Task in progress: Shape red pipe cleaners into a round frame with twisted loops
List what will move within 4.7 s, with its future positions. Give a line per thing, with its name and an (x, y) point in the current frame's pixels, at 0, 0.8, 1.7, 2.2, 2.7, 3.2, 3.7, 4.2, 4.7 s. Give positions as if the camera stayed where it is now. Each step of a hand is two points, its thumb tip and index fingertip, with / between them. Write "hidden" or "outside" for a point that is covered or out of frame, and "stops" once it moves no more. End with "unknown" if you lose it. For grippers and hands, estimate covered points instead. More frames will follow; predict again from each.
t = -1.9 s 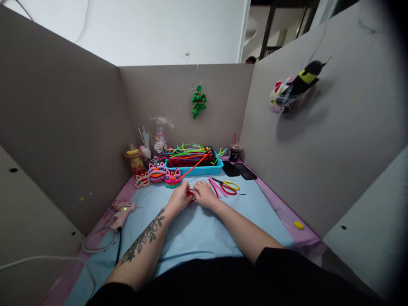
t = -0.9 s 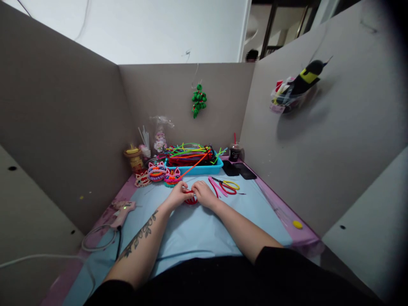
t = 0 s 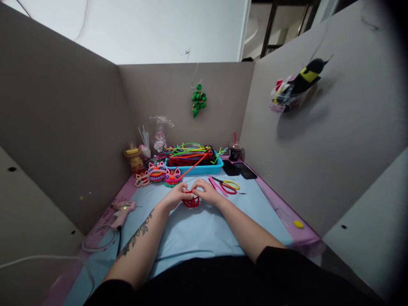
red pipe cleaner frame: (191, 200) (192, 201) (191, 200) (191, 202) (191, 201) (191, 201) (192, 198) (193, 192) (188, 183)
left hand: (193, 196)/(188, 188) (193, 197)/(188, 190) (194, 196)/(188, 188) (193, 197)/(187, 189) (194, 197)/(187, 190) (195, 198)/(187, 190) (194, 197)/(189, 190) (194, 190)/(186, 186) (182, 179)/(183, 177)
right hand: (193, 191)/(192, 192) (193, 192)/(192, 193) (193, 190)/(192, 193) (192, 192)/(192, 194) (193, 191)/(192, 194) (193, 193)/(193, 195) (194, 191)/(194, 194) (196, 182)/(193, 182) (196, 183)/(194, 179)

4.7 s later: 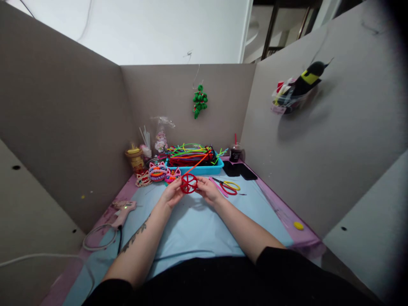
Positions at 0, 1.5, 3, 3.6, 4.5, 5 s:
red pipe cleaner frame: (189, 184) (190, 186) (190, 190) (188, 188) (189, 197) (191, 200)
left hand: (183, 179)/(184, 178) (187, 182)/(186, 185) (192, 187)/(191, 191) (187, 182)/(187, 185) (191, 187)/(190, 191) (192, 188)/(192, 194)
right hand: (196, 184)/(194, 179) (196, 186)/(197, 189) (193, 188)/(196, 192) (193, 189)/(193, 187) (200, 191)/(191, 188) (198, 197)/(194, 194)

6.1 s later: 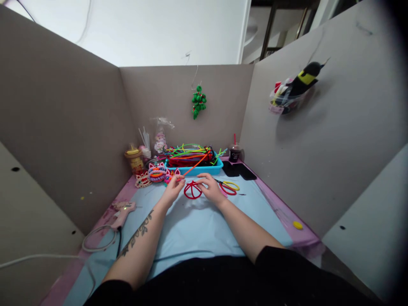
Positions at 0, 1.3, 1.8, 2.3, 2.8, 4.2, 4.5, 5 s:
red pipe cleaner frame: (193, 190) (193, 180) (190, 180) (192, 183) (192, 184) (194, 184) (194, 183) (191, 186)
left hand: (184, 180)/(185, 178) (190, 184)/(190, 186) (186, 181)/(187, 182) (189, 184)/(190, 185) (189, 185)/(190, 183) stops

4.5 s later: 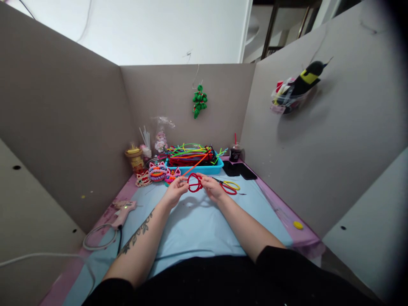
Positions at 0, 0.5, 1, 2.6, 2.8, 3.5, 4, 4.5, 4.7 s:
left hand: (190, 186)/(187, 181) (186, 180)/(188, 181) (188, 182)/(186, 186) (189, 184)/(189, 184) (189, 184)/(190, 184) (186, 182)/(186, 184) (180, 180)/(181, 178) (186, 181)/(185, 177) (188, 183)/(188, 181)
right hand: (200, 182)/(203, 185) (197, 186)/(199, 188) (196, 186)/(197, 188) (200, 180)/(197, 177) (201, 180)/(199, 180) (199, 187)/(200, 187) (199, 180)/(195, 178) (197, 183)/(195, 182) (197, 184)/(197, 186)

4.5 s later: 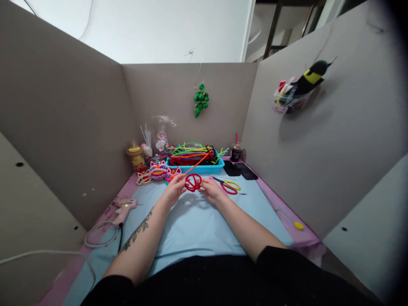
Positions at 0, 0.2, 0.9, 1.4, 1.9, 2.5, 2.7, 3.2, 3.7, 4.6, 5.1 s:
left hand: (186, 180)/(186, 176) (188, 182)/(189, 180) (187, 182)/(186, 181) (186, 182)/(184, 179) (185, 183)/(186, 180) (188, 180)/(185, 177) (189, 181)/(189, 183) (192, 184)/(191, 187) (192, 185)/(191, 188) (192, 187)/(194, 185) (191, 185)/(188, 179)
right hand: (198, 182)/(195, 182) (198, 184)/(198, 185) (196, 184)/(196, 185) (198, 183)/(196, 184) (197, 184)/(195, 180) (198, 185)/(198, 181) (197, 187)/(197, 183) (201, 179)/(199, 181) (201, 181)/(202, 181) (203, 178)/(202, 178) (206, 175)/(204, 178)

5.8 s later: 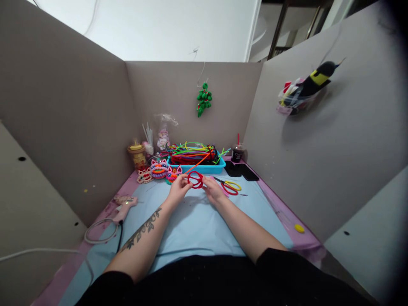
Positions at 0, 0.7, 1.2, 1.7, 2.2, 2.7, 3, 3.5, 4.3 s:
left hand: (194, 184)/(189, 178) (194, 186)/(191, 174) (194, 185)/(192, 187) (193, 184)/(191, 187) (190, 181)/(192, 179) (190, 181)/(189, 185) (189, 180)/(190, 183) (197, 189)/(197, 187) (195, 189)/(195, 190)
right hand: (202, 178)/(200, 177) (204, 177)/(202, 175) (204, 177)/(204, 178) (204, 177)/(203, 178) (203, 178)/(202, 180) (200, 182)/(203, 187) (200, 182)/(202, 187) (199, 180)/(200, 186) (200, 179)/(201, 184)

